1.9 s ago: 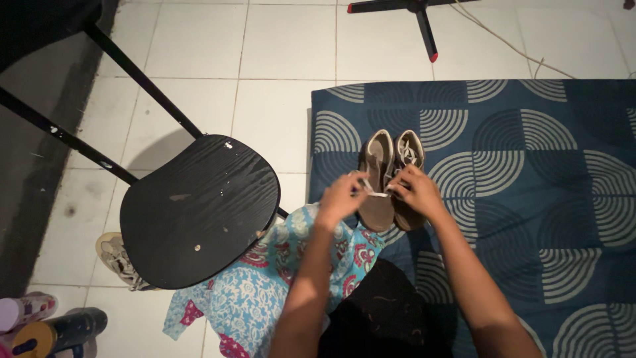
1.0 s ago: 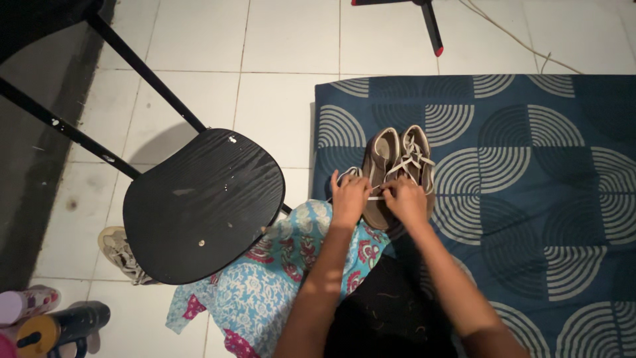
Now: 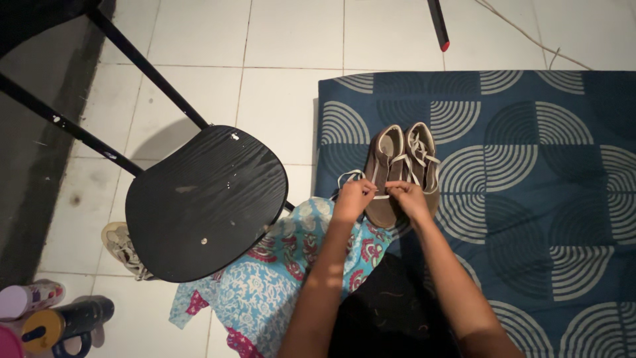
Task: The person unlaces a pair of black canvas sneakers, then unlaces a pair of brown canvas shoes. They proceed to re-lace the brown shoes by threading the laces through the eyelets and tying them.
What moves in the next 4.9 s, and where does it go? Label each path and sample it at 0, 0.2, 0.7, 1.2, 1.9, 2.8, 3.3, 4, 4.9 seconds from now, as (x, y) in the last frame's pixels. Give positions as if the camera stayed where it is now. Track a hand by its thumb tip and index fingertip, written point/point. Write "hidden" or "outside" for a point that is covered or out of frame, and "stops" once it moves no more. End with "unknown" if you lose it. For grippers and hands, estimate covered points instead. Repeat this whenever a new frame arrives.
white shoelace: (378, 191) (377, 191) (379, 190) (382, 189) (402, 176) (404, 176) (399, 183) (391, 185) (394, 179)
left hand: (373, 191)/(373, 187) (374, 190)/(373, 187) (375, 187)/(372, 189) (379, 188)/(378, 187) (388, 193)/(389, 173) (388, 191)/(386, 185) (397, 183)/(398, 172) (381, 196)/(377, 191) (380, 190)/(374, 188)
right hand: (388, 189)/(385, 187) (386, 192)/(384, 188) (387, 192)/(384, 189) (388, 190)/(388, 185) (436, 156)/(438, 154) (432, 162)/(419, 159) (404, 182)/(399, 175) (399, 188)/(398, 174) (400, 178)/(402, 171)

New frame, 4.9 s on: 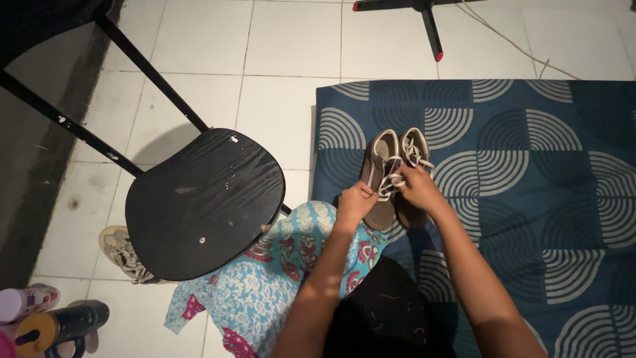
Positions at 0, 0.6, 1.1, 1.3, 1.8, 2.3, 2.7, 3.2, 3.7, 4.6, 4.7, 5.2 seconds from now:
white shoelace: (390, 183) (390, 178) (392, 174) (392, 175) (390, 180) (390, 180) (393, 173) (395, 168) (383, 169) (385, 151) (395, 130) (403, 106)
left hand: (376, 194)/(370, 192) (378, 190)/(371, 189) (377, 188)/(373, 186) (381, 198)/(381, 190) (380, 192)/(380, 186) (377, 189)/(373, 185) (379, 188)/(372, 183) (387, 195)/(376, 178) (383, 184)/(378, 180) (395, 97)/(400, 104) (406, 82)/(412, 85) (432, 50)/(426, 10)
right hand: (396, 182)/(397, 175) (402, 184)/(397, 175) (397, 172)/(399, 167) (395, 171)/(397, 166) (394, 182)/(393, 175) (393, 184)/(393, 176) (396, 174)/(398, 168) (400, 164)/(401, 159) (386, 164)/(384, 156) (403, 152)/(404, 140) (399, 160)/(405, 138) (395, 161)/(402, 151)

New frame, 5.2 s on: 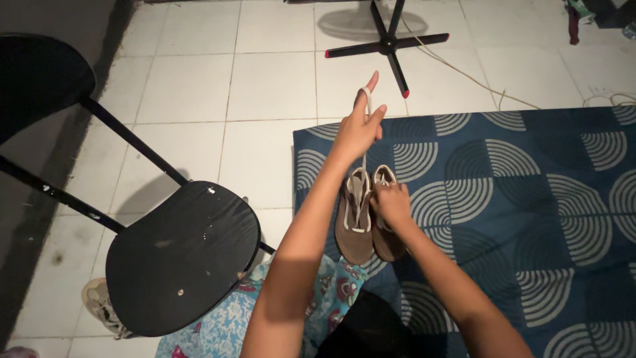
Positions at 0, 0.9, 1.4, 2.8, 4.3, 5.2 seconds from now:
brown canvas shoe: (355, 217) (355, 220) (355, 220) (354, 217) (354, 219) (348, 233)
white shoelace: (365, 159) (364, 168) (354, 203) (339, 209) (363, 221) (374, 194)
left hand: (384, 110)/(375, 76) (384, 121)/(389, 128) (366, 124)/(345, 109) (357, 244)/(359, 229) (352, 239)/(350, 220) (385, 197)/(376, 183)
right hand: (370, 202)/(375, 192) (408, 135)/(424, 111) (382, 183)/(376, 184) (369, 230)/(368, 222) (392, 201)/(388, 207) (389, 175)/(384, 170)

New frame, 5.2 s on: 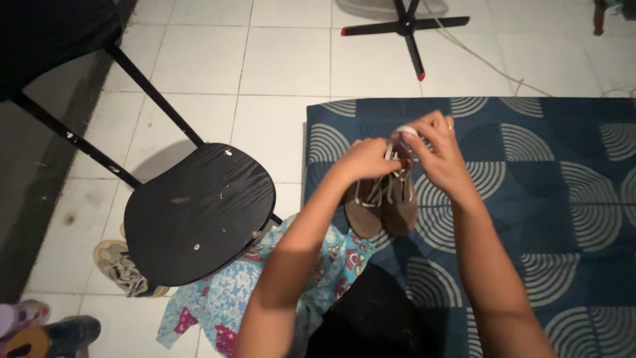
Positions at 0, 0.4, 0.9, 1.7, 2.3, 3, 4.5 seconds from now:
white shoelace: (392, 159) (366, 141) (349, 110) (357, 126) (348, 119) (367, 133) (367, 188)
left hand: (402, 164)/(392, 152) (384, 95)/(383, 112) (307, 78)/(289, 66) (335, 114)/(342, 132) (311, 91)/(327, 97) (348, 155)/(331, 137) (366, 210)/(363, 201)
right hand: (409, 138)/(403, 134) (385, 147)/(380, 117) (358, 102)/(350, 118) (363, 114)/(359, 131) (370, 128)/(368, 142) (392, 113)/(384, 125) (372, 215)/(381, 208)

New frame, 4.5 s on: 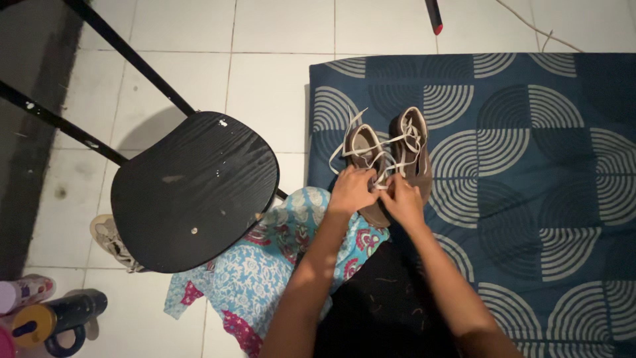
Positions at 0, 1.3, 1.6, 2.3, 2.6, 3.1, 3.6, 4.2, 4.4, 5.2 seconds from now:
white shoelace: (376, 162) (368, 159) (360, 157) (350, 174) (346, 162) (346, 176) (352, 175) (357, 179) (356, 187) (365, 192)
left hand: (375, 188)/(372, 177) (384, 185)/(382, 178) (368, 165)/(369, 165) (337, 145)/(353, 150) (338, 144)/(356, 143) (306, 137)/(325, 135) (356, 149)/(373, 148) (345, 148)/(355, 144) (346, 151)/(351, 143) (361, 177)/(367, 176)
right hand: (381, 191)/(391, 184) (391, 166)/(381, 158) (385, 173)/(385, 159) (372, 194)/(372, 191) (356, 182)/(359, 167) (384, 194)/(392, 194) (370, 184)/(371, 168) (373, 193)/(376, 194) (376, 197)/(376, 193) (381, 186)/(376, 180)

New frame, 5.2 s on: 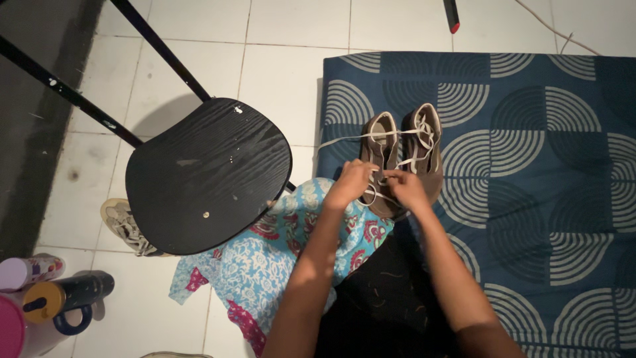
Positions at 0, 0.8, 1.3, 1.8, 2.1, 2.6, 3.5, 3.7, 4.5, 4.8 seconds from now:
white shoelace: (373, 184) (376, 185) (380, 183) (394, 177) (398, 178) (396, 178) (394, 169) stops
left hand: (370, 169)/(376, 168) (372, 179)/(370, 174) (376, 176)/(378, 165) (369, 174)/(380, 164) (386, 173)/(385, 170) (389, 169)/(390, 151) (383, 174)/(388, 159) (378, 184)/(383, 170) (380, 181)/(379, 176) (383, 183)/(383, 175)
right hand: (390, 179)/(384, 173) (386, 179)/(384, 174) (386, 178)/(386, 173) (428, 148)/(428, 150) (437, 143)/(435, 143) (401, 165)/(398, 162) (403, 164)/(400, 162) (404, 162)/(402, 163) (399, 160)/(393, 162) (389, 167)/(390, 175)

